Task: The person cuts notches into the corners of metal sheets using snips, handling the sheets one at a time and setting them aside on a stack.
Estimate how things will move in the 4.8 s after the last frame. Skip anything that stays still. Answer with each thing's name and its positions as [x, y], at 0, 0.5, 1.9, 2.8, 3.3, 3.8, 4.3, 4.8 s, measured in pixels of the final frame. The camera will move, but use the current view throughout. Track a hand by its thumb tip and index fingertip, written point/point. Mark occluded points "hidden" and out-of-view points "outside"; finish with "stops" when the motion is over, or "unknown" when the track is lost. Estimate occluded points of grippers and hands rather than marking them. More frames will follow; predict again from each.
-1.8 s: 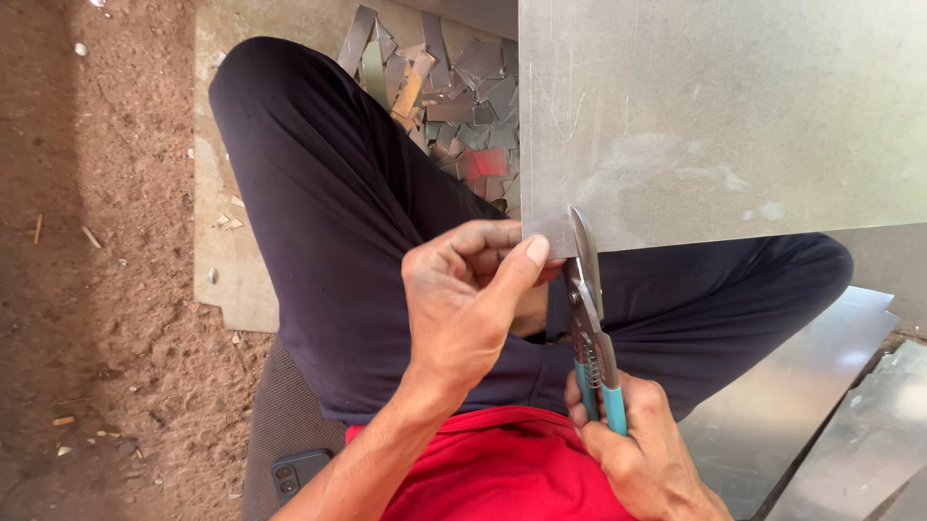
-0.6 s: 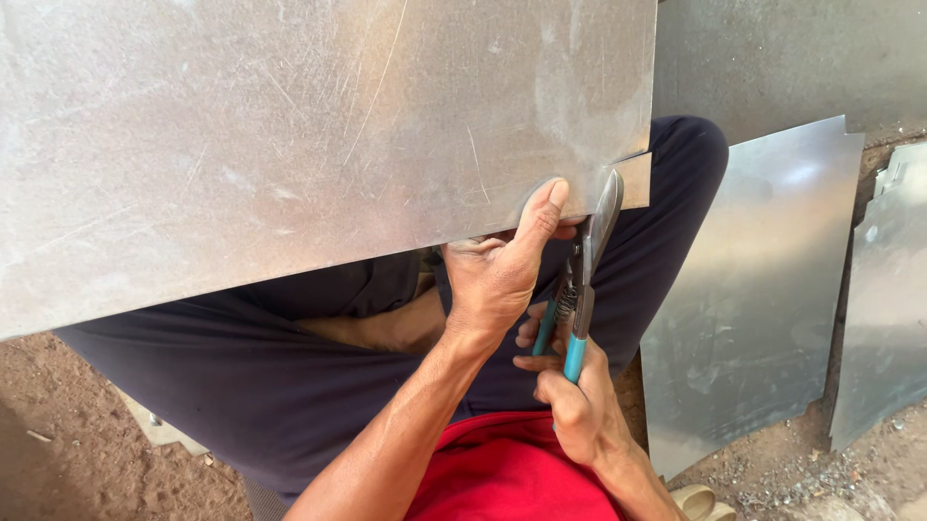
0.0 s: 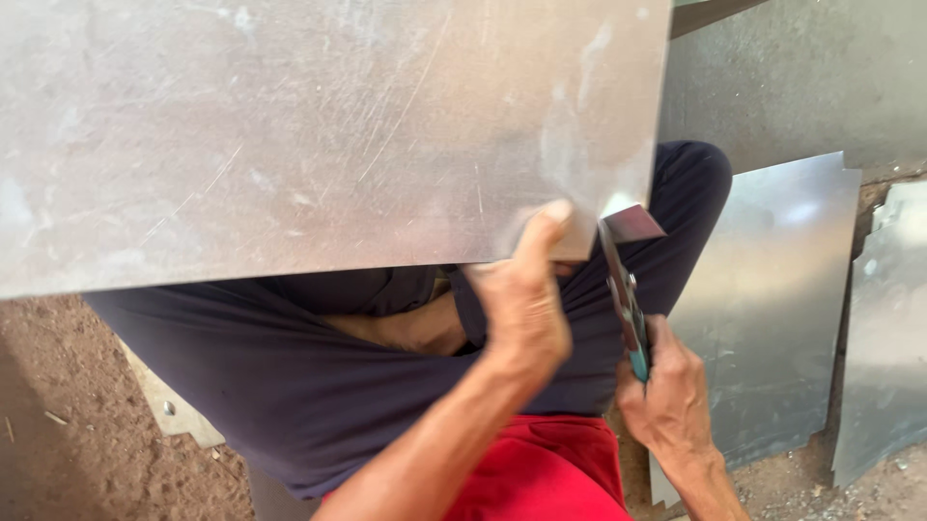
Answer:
tin snips with teal handles: [626, 301] [552, 376] [552, 376] [552, 376] [523, 393] [494, 409] [466, 426] [467, 425]
galvanized metal sheet: [326, 123] [191, 78] [722, 296] stops
left hand: [572, 199]/[557, 200] [517, 248]/[503, 221] [695, 336]/[696, 325] [178, 408]/[155, 394] [207, 444]/[171, 439] outside outside outside
right hand: [633, 360]/[635, 345] [612, 306]/[616, 280] [683, 425]/[686, 421] [517, 351]/[533, 342] unknown

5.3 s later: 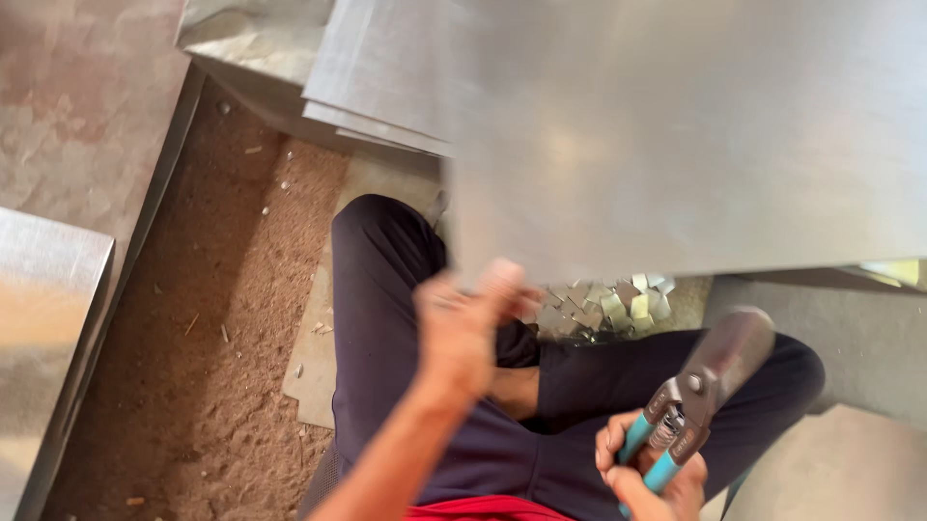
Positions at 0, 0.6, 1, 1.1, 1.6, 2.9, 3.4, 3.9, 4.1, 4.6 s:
tin snips with teal handles: [684, 408] [565, 373] [568, 369] [564, 357] [603, 411] [673, 409] [669, 438] [561, 374] [562, 365] [571, 376]
galvanized metal sheet: [695, 123] [678, 182] [670, 196] [667, 193] [650, 209] [478, 192] [479, 180] [684, 225] [678, 222] [684, 231]
left hand: [503, 257]/[509, 260] [510, 289]/[517, 284] [514, 284]/[518, 280] [513, 280]/[518, 279] [524, 238]/[517, 289] [662, 310]/[639, 296] [388, 217]/[382, 216] [520, 299]/[528, 295] [523, 299]/[529, 295] [540, 225]/[526, 257]
right hand: [618, 471]/[613, 440] [583, 492]/[544, 421] [584, 473]/[561, 427] [576, 458]/[564, 428] [632, 513]/[608, 480] [656, 485]/[657, 471] [623, 507]/[612, 491] [559, 483]/[528, 423] [562, 478]/[534, 417] [566, 470]/[560, 468]

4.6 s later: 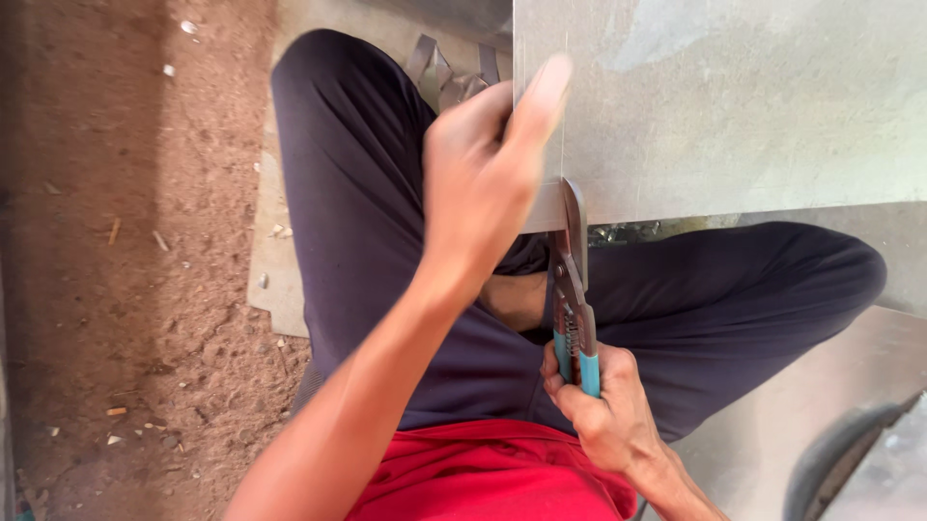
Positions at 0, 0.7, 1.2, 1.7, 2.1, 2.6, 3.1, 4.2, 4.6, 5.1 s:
tin snips with teal handles: [575, 297] [671, 362] [677, 340] [695, 361] [656, 354] [581, 301] [566, 275] [648, 317] [644, 303] [683, 308]
galvanized metal sheet: [731, 94] [596, 86] [621, 83] [566, 25] [525, 14] outside [693, 21] [519, 56] [514, 75] [521, 50]
left hand: [542, 103]/[521, 152] [722, 272]/[720, 266] [734, 268]/[732, 256] [758, 278]/[723, 247] [204, 37]/[202, 21] [480, 175]/[487, 160] [501, 179]/[507, 172] [673, 214]/[672, 209] [673, 212]/[672, 203] [705, 198]/[679, 187]
right hand: [564, 388]/[557, 384] [624, 443]/[607, 372] [633, 416]/[619, 397] [655, 423]/[648, 413] [622, 422]/[608, 409] [589, 417]/[554, 358] [561, 385]/[535, 337] [604, 400]/[586, 340] [604, 387]/[589, 336] [671, 375]/[673, 365]

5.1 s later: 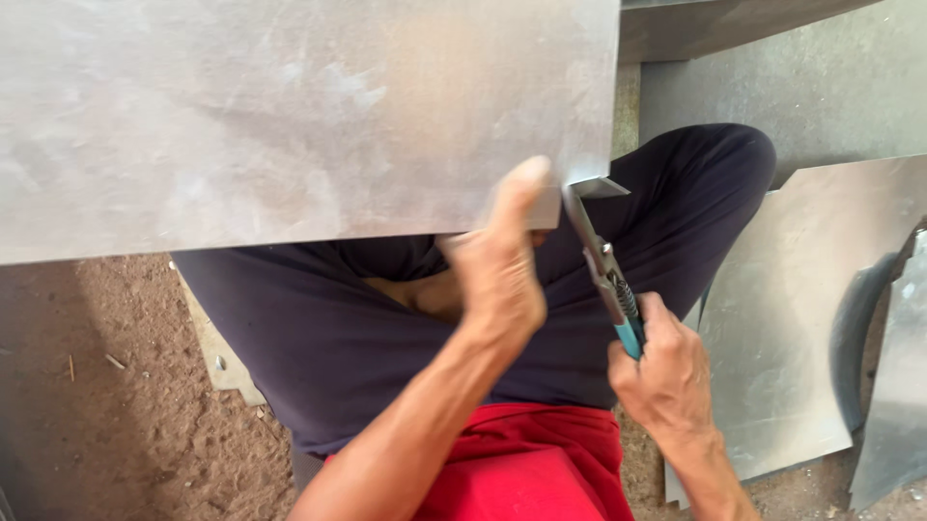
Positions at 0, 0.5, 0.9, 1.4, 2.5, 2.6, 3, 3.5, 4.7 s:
tin snips with teal handles: [607, 272] [599, 303] [498, 308] [471, 289] [607, 338] [596, 320] [602, 299] [593, 288] [576, 368]
galvanized metal sheet: [304, 109] [251, 93] [545, 27] [520, 53] [374, 89] [391, 85] [399, 83] outside [690, 113]
left hand: [550, 178]/[531, 170] [193, 218]/[185, 198] [348, 235]/[361, 219] [363, 243]/[377, 227] [577, 227]/[578, 224] [596, 223]/[596, 218] [599, 217]/[598, 208] [594, 159]/[559, 146] [547, 223]/[525, 240]
right hand: [614, 344]/[616, 332] [584, 370]/[573, 361] [531, 409]/[494, 368] [513, 401]/[475, 345] [570, 434]/[541, 367] [561, 418]/[535, 352] [577, 398]/[553, 352] [605, 357]/[618, 333] [696, 405]/[691, 405]

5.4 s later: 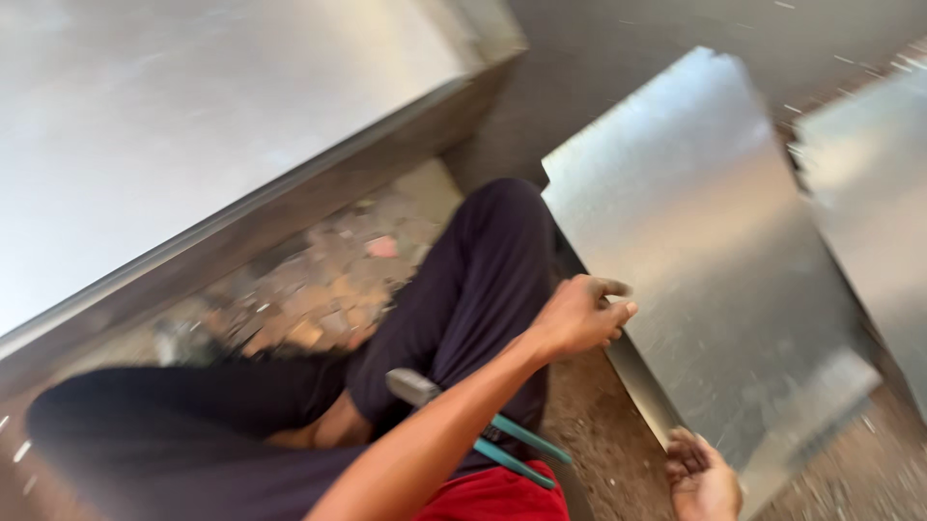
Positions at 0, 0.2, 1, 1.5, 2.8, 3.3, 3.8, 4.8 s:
tin snips with teal handles: [471, 421] [471, 421] [530, 316] [260, 403] [394, 344] [356, 309] [400, 295] [273, 391]
galvanized metal sheet: [702, 268] [628, 211] stops
galvanized metal sheet: [181, 116] [181, 116] outside [85, 236] [115, 290] [151, 297] [128, 299] [137, 225]
left hand: [622, 301]/[610, 291] [353, 226]/[336, 221] [56, 426]/[79, 414] [163, 388]/[179, 376] [290, 278]/[306, 270] [313, 263]/[318, 253] [288, 253]/[301, 250] [172, 368]/[186, 355]
right hand: [699, 422]/[687, 415] [557, 409]/[569, 390] [537, 366]/[515, 354] [369, 460]/[358, 411] [450, 432]/[436, 382] [416, 403]/[406, 361] [466, 343]/[471, 323] [377, 450]/[367, 424]

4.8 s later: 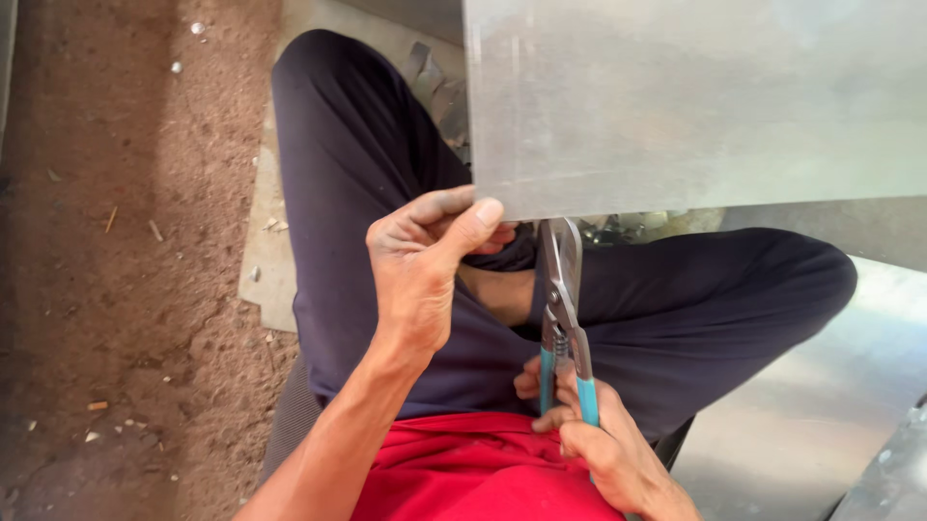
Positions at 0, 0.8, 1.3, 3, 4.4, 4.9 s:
tin snips with teal handles: [565, 321] [557, 295] [669, 360] [636, 359] [571, 268] [579, 275]
galvanized metal sheet: [702, 94] [679, 99] [598, 34] [545, 36] [673, 68] [693, 64]
left hand: [487, 207]/[490, 197] [513, 167]/[501, 189] [642, 201]/[630, 233] [541, 179]/[536, 171] [515, 183]/[518, 177] [540, 39]/[509, 119]
right hand: [567, 426]/[527, 373] [548, 383]/[542, 382] [632, 439]/[609, 379] [622, 417]/[618, 411] [567, 378]/[538, 328] [569, 365]/[566, 368]

